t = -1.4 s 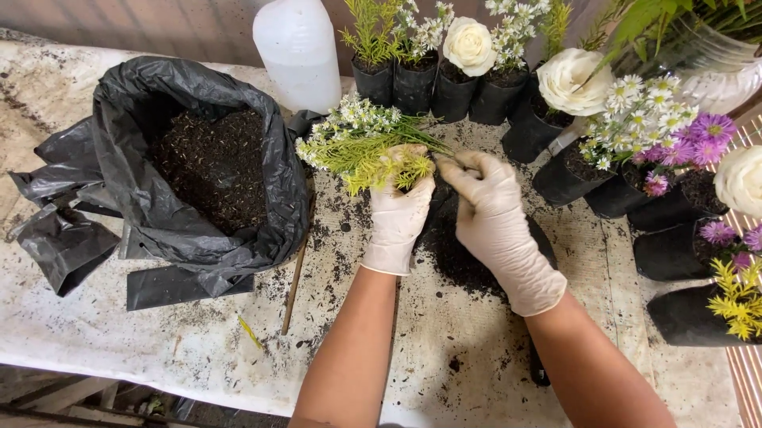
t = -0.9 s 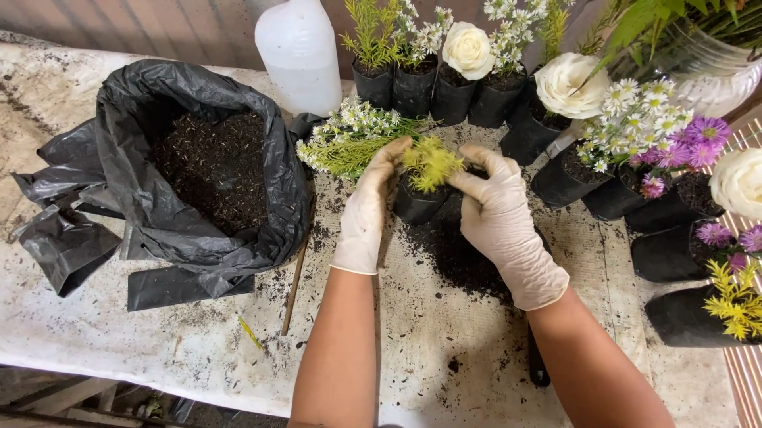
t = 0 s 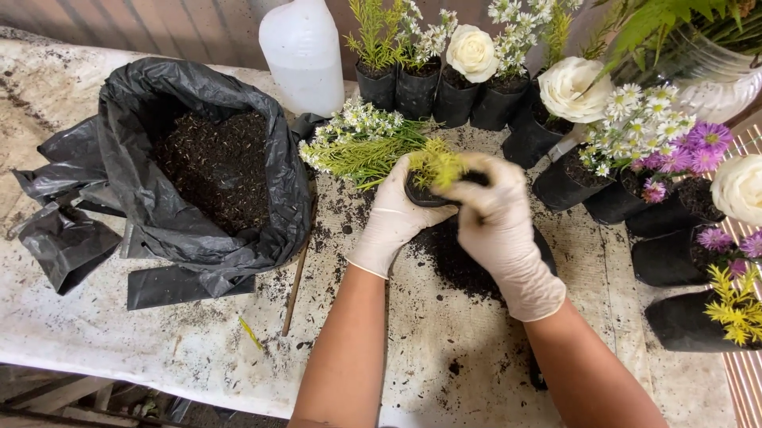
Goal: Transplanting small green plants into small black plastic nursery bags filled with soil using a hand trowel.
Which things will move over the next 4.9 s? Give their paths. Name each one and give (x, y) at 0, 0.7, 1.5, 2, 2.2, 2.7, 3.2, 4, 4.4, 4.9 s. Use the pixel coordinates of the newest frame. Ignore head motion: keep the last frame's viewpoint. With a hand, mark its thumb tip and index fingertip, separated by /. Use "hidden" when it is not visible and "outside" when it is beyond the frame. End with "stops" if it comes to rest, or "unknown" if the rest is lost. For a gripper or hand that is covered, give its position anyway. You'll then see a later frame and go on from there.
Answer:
small black nursery bag with yellow-green plant: (427, 189) (422, 190) (407, 175) (408, 173) (411, 175) (439, 168) (487, 115) (489, 122) (486, 129) (486, 129)
black hand trowel: (545, 257) (545, 257) (557, 275) (508, 232) (539, 209) (522, 222) (521, 220) (543, 215) (578, 261) (541, 297)
left hand: (458, 206)/(431, 154) (436, 219)/(412, 160) (434, 201)/(389, 146) (438, 202)/(409, 156) (435, 200)/(407, 157) (463, 189)/(436, 139) (504, 139)/(472, 108) (500, 152)/(465, 111) (454, 192)/(448, 174) (464, 214)/(447, 187)
right hand: (476, 196)/(434, 182) (526, 262)/(535, 242) (594, 311)/(588, 267) (517, 251)/(517, 227) (544, 245)/(546, 222) (530, 251)/(538, 228) (528, 254)/(536, 223) (543, 253)/(552, 219) (569, 301)/(581, 273) (539, 327)/(529, 328)

